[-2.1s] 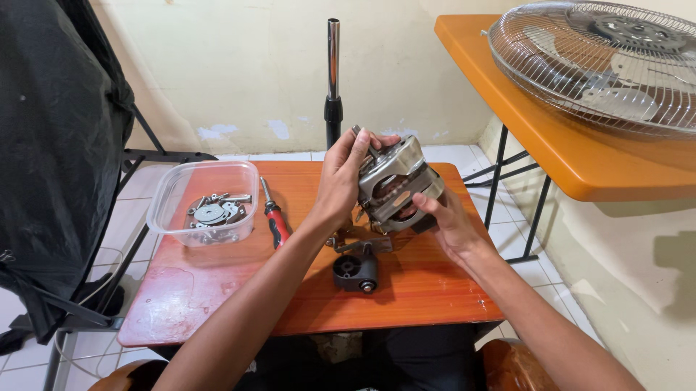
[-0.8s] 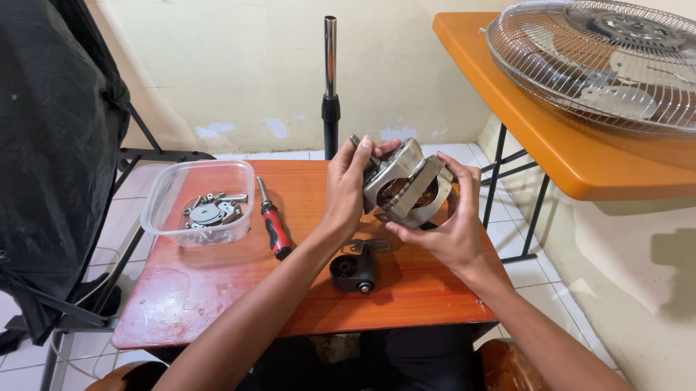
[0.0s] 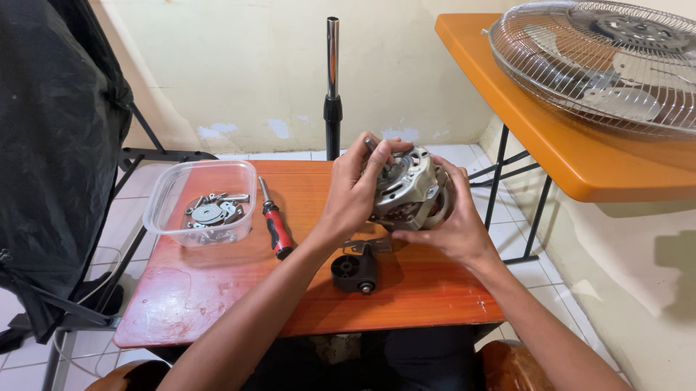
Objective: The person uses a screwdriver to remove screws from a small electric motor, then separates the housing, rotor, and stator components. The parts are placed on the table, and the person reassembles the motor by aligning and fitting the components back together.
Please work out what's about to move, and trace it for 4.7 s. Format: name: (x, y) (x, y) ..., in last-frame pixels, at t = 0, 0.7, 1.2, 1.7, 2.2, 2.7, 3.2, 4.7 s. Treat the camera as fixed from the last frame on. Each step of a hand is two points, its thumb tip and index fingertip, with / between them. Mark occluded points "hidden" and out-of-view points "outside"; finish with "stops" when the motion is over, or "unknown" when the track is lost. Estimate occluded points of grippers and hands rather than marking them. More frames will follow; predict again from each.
front motor housing with rotor shaft: (403, 180) (418, 162) (417, 185) (423, 198) (414, 177) (399, 173) (397, 169) (420, 186)
motor stator with copper windings: (414, 211) (410, 219) (415, 230) (421, 231) (416, 210) (405, 202) (410, 197) (422, 220)
rear metal motor cover: (434, 212) (426, 239) (425, 233) (424, 227) (424, 221) (416, 215) (425, 209) hidden
left hand: (385, 142)/(386, 163) (408, 119)/(401, 141) (409, 146)/(405, 162) (421, 173)/(425, 162) (408, 157)/(407, 150) (395, 148)/(400, 139) (389, 145)/(403, 142) (405, 155)/(415, 150)
right hand: (397, 238)/(429, 158) (413, 252)/(434, 164) (415, 252)/(441, 160) (410, 245)/(434, 169) (397, 235)/(426, 171) (391, 235)/(412, 177) (399, 230)/(425, 167) (411, 236)/(423, 173)

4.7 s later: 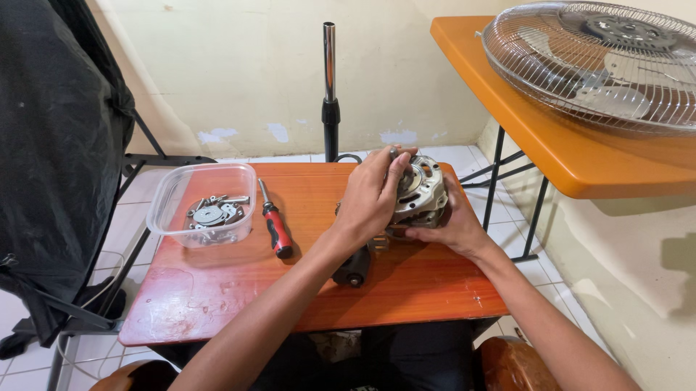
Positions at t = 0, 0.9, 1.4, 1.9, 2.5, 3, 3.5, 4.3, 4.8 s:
front motor housing with rotor shaft: (416, 186) (418, 189) (415, 191) (415, 189) (421, 187) (420, 188) (419, 179) (423, 180) (406, 165)
motor stator with copper windings: (419, 219) (412, 219) (411, 225) (411, 221) (412, 220) (413, 223) (414, 215) (424, 220) (411, 194)
rear metal motor cover: hidden (427, 226) (431, 226) (426, 228) (429, 226) (431, 225) (426, 221) (422, 213) (419, 208)
left hand: (402, 156)/(411, 151) (424, 155)/(426, 146) (424, 166)/(418, 154) (410, 164)/(417, 151) (431, 166)/(421, 148) (436, 158)/(403, 151) (424, 212)/(420, 160) (440, 206)/(402, 148) (423, 167)/(383, 155)
right hand: (408, 235)/(420, 173) (413, 233)/(434, 170) (413, 237)/(432, 177) (414, 238)/(431, 171) (414, 234)/(431, 176) (416, 236)/(433, 174) (410, 232)/(429, 162) (403, 242)/(421, 168) (407, 236)/(412, 187)

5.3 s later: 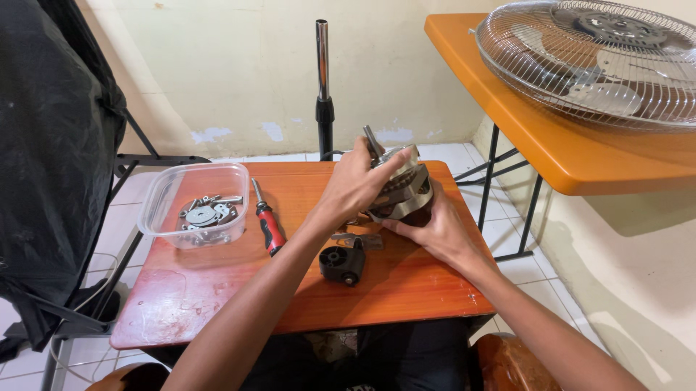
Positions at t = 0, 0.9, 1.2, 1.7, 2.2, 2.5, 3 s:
front motor housing with rotor shaft: (396, 164) (329, 131) (330, 142) (309, 137) (325, 148) (342, 156) (349, 162)
motor stator with copper windings: (402, 190) (345, 148) (354, 143) (348, 150) (360, 157) (374, 163) (380, 168)
rear metal motor cover: (412, 204) (383, 163) (392, 159) (415, 137) (411, 165) (403, 165) (403, 171)
left hand: (406, 153)/(373, 157) (321, 125)/(356, 126) (348, 150)/(375, 144) (320, 148)/(358, 147) (363, 176)/(323, 135) (377, 191)/(325, 130) (383, 196)/(333, 141)
right hand: (385, 226)/(410, 179) (363, 217)/(408, 119) (370, 209)/(409, 111) (402, 200)/(432, 79) (399, 218)/(423, 123) (380, 219)/(409, 128) (378, 225)/(408, 142)

